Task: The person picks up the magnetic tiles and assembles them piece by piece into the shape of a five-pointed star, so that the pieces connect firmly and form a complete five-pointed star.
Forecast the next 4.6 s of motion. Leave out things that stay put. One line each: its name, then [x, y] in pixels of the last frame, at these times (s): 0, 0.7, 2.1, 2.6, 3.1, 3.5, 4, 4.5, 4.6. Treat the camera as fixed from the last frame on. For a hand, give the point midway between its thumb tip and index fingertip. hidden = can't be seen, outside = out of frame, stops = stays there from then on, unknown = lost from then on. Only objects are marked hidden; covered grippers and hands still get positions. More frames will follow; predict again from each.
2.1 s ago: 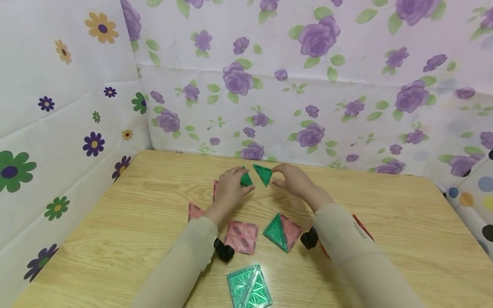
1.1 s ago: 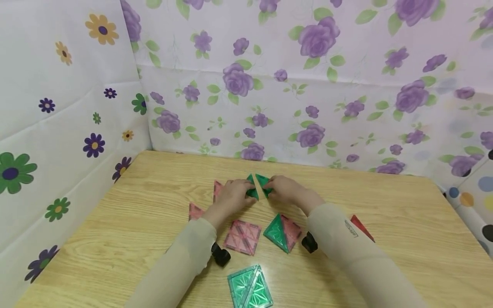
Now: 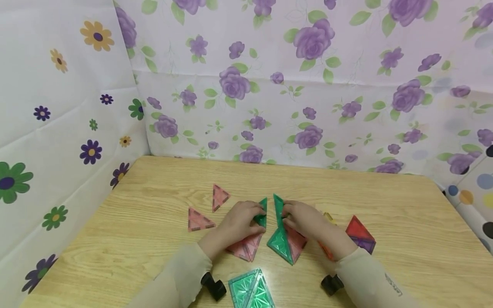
pink triangular magnetic tile: [198, 222] [198, 222] hidden [207, 224] [208, 223] [211, 222] [215, 220] [218, 219] [219, 218]
pink triangular magnetic tile: [219, 197] [219, 197] [219, 197] [221, 199] [217, 200] [223, 202] [230, 211] [226, 212] [226, 212]
left hand: [262, 220] [263, 217] [222, 206] [208, 218] [210, 219] [215, 219] [217, 220] stops
right hand: [279, 217] [270, 215] [255, 203] [226, 198] [214, 202] [218, 200] [224, 206] [219, 210] [219, 211]

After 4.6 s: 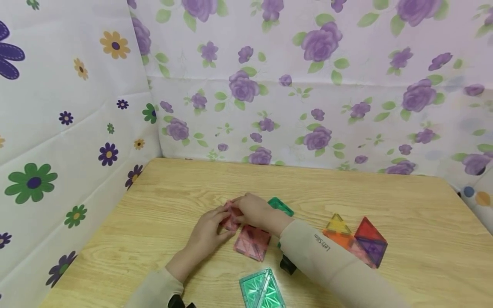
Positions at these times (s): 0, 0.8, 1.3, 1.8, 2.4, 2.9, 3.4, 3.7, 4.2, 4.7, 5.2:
multicolored assembly of five magnetic triangles: [355, 244] [355, 244] [355, 244] [355, 244] [355, 244] [355, 244] [369, 244] [367, 244] [367, 250] [367, 275] [365, 289]
left hand: [231, 220] [231, 220] [252, 223] [299, 251] [298, 262] [323, 242] [332, 236] [340, 233] [339, 247] [335, 274] [325, 285]
right hand: [229, 211] [231, 213] [254, 199] [288, 202] [328, 217] [351, 229] [364, 235] [361, 236] [361, 245] [362, 265] [365, 287]

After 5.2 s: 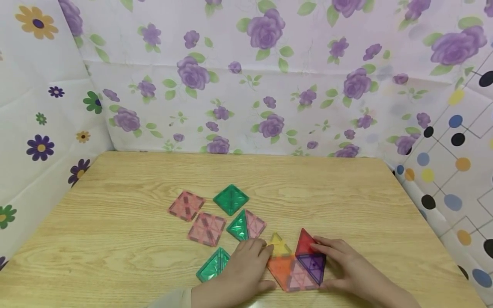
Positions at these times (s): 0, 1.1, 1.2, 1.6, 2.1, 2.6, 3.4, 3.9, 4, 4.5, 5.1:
multicolored assembly of five magnetic triangles: [295, 262] [291, 250] [291, 250] [292, 250] [292, 252] [291, 250] stops
left hand: [273, 263] [267, 253] [268, 254] [264, 255] [273, 250] [280, 261] [273, 263] stops
right hand: [306, 261] [302, 259] [303, 259] [306, 256] [301, 259] [293, 261] [301, 264] [300, 265] [300, 264] [306, 257] [302, 261]

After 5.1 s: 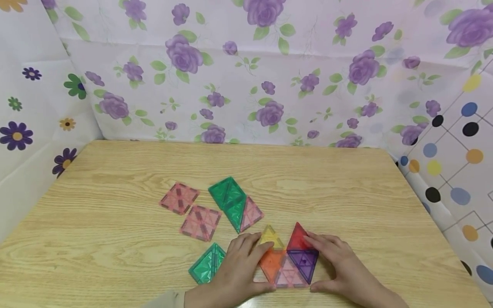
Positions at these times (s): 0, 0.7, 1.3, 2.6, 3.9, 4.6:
left hand: [272, 262] [272, 262] [270, 259] [272, 257] [269, 254] [266, 245]

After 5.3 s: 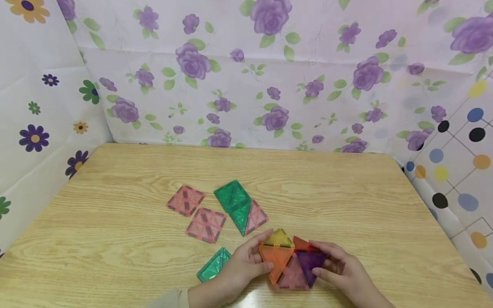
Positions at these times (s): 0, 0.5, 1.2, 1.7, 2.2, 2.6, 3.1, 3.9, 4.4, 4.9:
multicolored assembly of five magnetic triangles: [293, 258] [296, 267] [295, 270] [294, 271] [293, 271] [291, 270] [287, 271] [287, 275] [288, 275] [291, 278]
left hand: [271, 244] [279, 255] [280, 256] [278, 254] [278, 253] [278, 251] [276, 250] [269, 273] [265, 272] [266, 277]
right hand: [307, 252] [305, 253] [304, 256] [302, 259] [298, 259] [294, 267] [292, 267] [301, 269] [304, 275] [306, 276]

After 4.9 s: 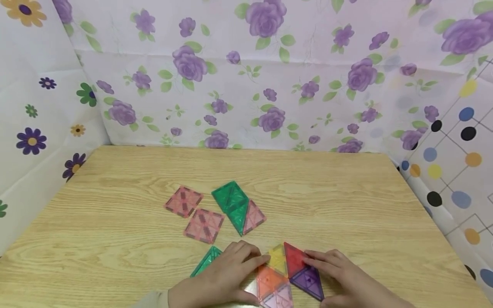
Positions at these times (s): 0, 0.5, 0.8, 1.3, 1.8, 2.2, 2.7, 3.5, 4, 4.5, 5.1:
multicolored assembly of five magnetic triangles: [288, 277] [289, 278] [290, 279] [291, 274] [291, 272] [287, 268] [285, 265] [288, 263] [289, 266] stops
left hand: [263, 277] [266, 276] [269, 278] [274, 272] [266, 259] [263, 253] [261, 243] [266, 245] [284, 260] stops
right hand: [303, 275] [298, 270] [296, 269] [295, 262] [301, 254] [299, 253] [291, 254] stops

